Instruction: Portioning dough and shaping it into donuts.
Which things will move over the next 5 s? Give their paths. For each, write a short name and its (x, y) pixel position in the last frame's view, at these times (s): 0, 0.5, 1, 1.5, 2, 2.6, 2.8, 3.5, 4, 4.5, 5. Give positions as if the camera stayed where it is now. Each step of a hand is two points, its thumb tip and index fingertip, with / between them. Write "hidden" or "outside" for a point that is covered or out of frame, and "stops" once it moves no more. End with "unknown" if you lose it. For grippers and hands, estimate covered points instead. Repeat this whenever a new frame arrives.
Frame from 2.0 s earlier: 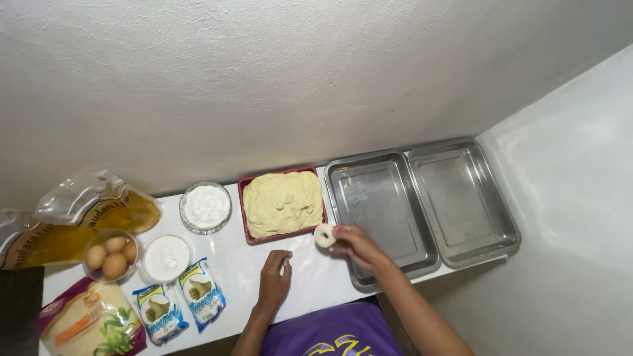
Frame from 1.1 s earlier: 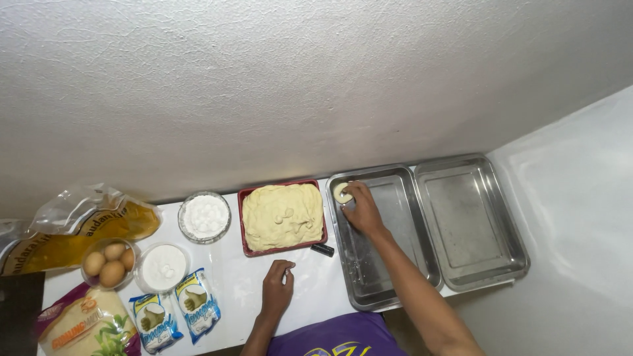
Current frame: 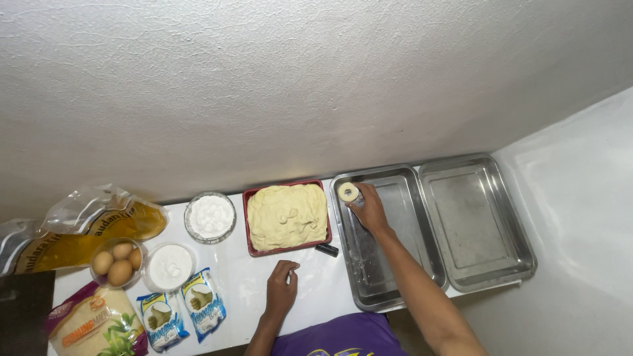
left hand: (292, 272)/(297, 265) (291, 273)/(296, 267) (279, 254)/(281, 245) (279, 251)/(275, 229) (278, 254)/(276, 229) (281, 252)/(277, 228) (288, 249)/(287, 224) (298, 248)/(297, 219) (299, 248)/(299, 219) (294, 253)/(303, 220) (297, 248)/(302, 220)
right hand: (346, 204)/(354, 183) (348, 202)/(351, 188) (285, 225)/(281, 212) (283, 219)/(284, 209) (285, 216)/(288, 207) (313, 206)/(310, 198) (314, 213)/(307, 207) (309, 230)/(307, 222) stops

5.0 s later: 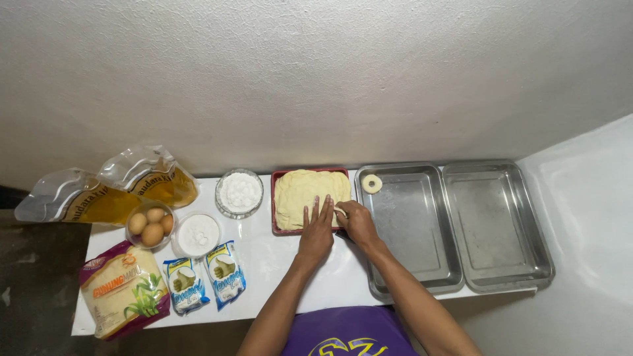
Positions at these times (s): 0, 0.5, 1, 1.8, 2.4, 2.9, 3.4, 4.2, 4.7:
small lump of dough: hidden (346, 221) (361, 219) (340, 216) (342, 218) (346, 225) (354, 232) (344, 228) (338, 237)
left hand: (324, 228)/(330, 200) (328, 226)/(330, 200) (324, 230)/(332, 200) (320, 229)/(333, 198) (333, 225)/(336, 202) (334, 223)/(335, 202) (336, 223)/(336, 200) (332, 225)/(336, 200) (325, 228)/(338, 202)
right hand: (338, 214)/(338, 204) (341, 223)/(343, 214) (355, 220)/(358, 214) (333, 224)/(341, 202) (338, 221)/(339, 209) (339, 228)/(341, 218) (347, 236)/(349, 224) (337, 229)/(350, 218) (342, 224)/(346, 216)

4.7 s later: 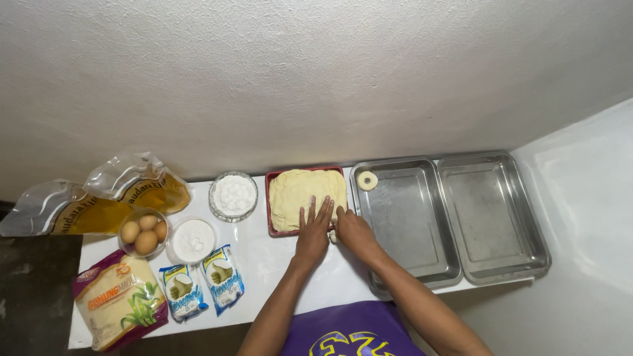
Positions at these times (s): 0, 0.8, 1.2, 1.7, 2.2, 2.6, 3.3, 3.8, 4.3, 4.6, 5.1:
small lump of dough: (333, 236) (344, 247) (336, 253) stops
left hand: (320, 228)/(332, 201) (320, 228)/(327, 196) (314, 212)/(317, 193) (329, 240)/(328, 236) (329, 243)/(331, 245) (324, 251)/(319, 242) (319, 237)/(335, 213) (317, 240)/(338, 212) (331, 237)/(343, 220) (333, 234)/(341, 218) (339, 232)/(342, 216)
right hand: (338, 223)/(341, 215) (341, 237)/(346, 240) (332, 259)/(337, 249) (338, 255)/(335, 250) (343, 249)/(341, 245) (333, 231)/(346, 221) (340, 231)/(341, 223) (345, 251)/(346, 242) (344, 243)/(357, 224) (337, 232)/(343, 231) (346, 237)/(349, 236)

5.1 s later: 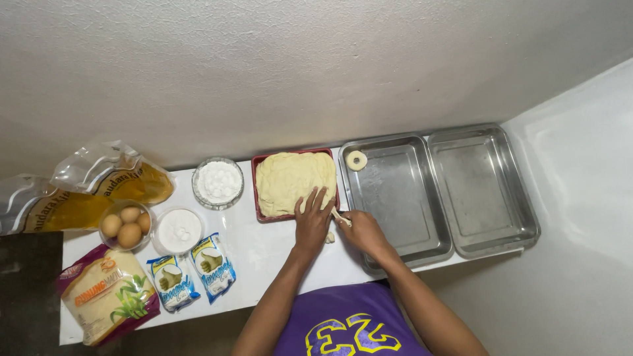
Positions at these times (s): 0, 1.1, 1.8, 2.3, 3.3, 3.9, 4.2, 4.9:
small lump of dough: (329, 237) (321, 239) (329, 239) (328, 237) (327, 240) (338, 233) (337, 226) (316, 235)
left hand: (331, 216)/(334, 199) (312, 235)/(318, 225) (324, 248)/(327, 227) (329, 243)/(327, 229) (329, 247)/(331, 227) (308, 229)/(317, 230) (308, 225)/(320, 230) (307, 213)/(326, 224)
right hand: (338, 220)/(341, 219) (324, 248)/(323, 234) (331, 238)/(331, 231) (330, 231)/(333, 231) (326, 215)/(310, 225) (329, 212)/(341, 232) (338, 205)/(335, 223) (316, 242)/(312, 219)

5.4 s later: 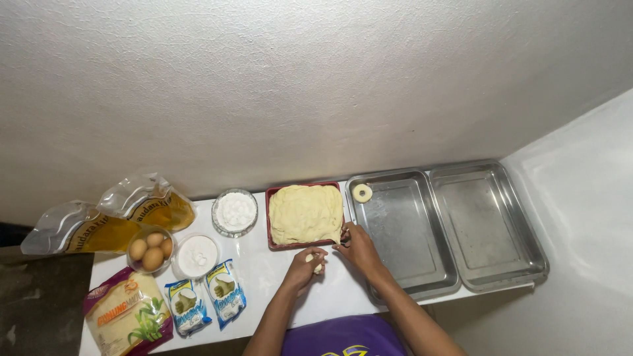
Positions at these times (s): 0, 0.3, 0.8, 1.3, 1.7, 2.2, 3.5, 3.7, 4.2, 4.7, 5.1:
small lump of dough: (315, 264) (323, 249) (324, 244) (325, 239) (326, 236) hidden (334, 242) (337, 241) stops
left hand: (324, 255)/(327, 255) (331, 245)/(329, 235) (335, 239)/(339, 229) (335, 242)/(337, 228) (317, 216)/(333, 223) (324, 221)/(325, 235) (334, 228)/(337, 228) (338, 236)/(336, 220) (350, 252)/(326, 221) (318, 249)/(315, 230) (314, 247)/(312, 230)
right hand: (334, 246)/(342, 229) (335, 240)/(336, 230) (343, 240)/(342, 233) (349, 239)/(353, 228) (337, 245)/(335, 227) (323, 275)/(321, 245) (342, 220)/(325, 219) (345, 215)/(329, 212) (328, 222)/(318, 226) (340, 220)/(345, 242) (336, 224)/(327, 224)

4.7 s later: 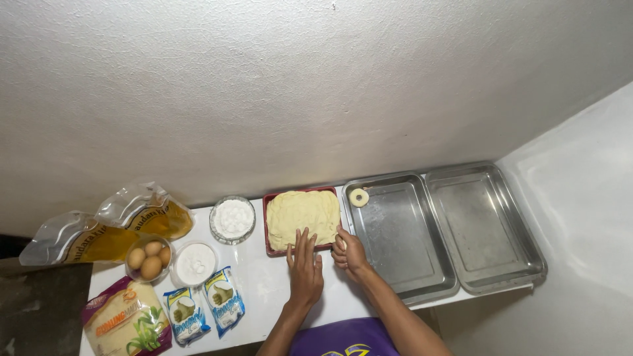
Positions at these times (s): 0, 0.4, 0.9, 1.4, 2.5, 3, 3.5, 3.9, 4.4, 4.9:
left hand: (318, 254)/(315, 235) (314, 253)/(311, 235) (313, 253)/(313, 239) (311, 252)/(310, 238) stops
right hand: (340, 225)/(345, 247) (336, 230)/(327, 229) (338, 228)/(333, 244) (340, 231)/(335, 239) (341, 221)/(343, 246) (339, 224)/(330, 241) (326, 231)/(329, 249) (329, 226)/(339, 248) (329, 229)/(327, 234) (326, 234)/(324, 242)

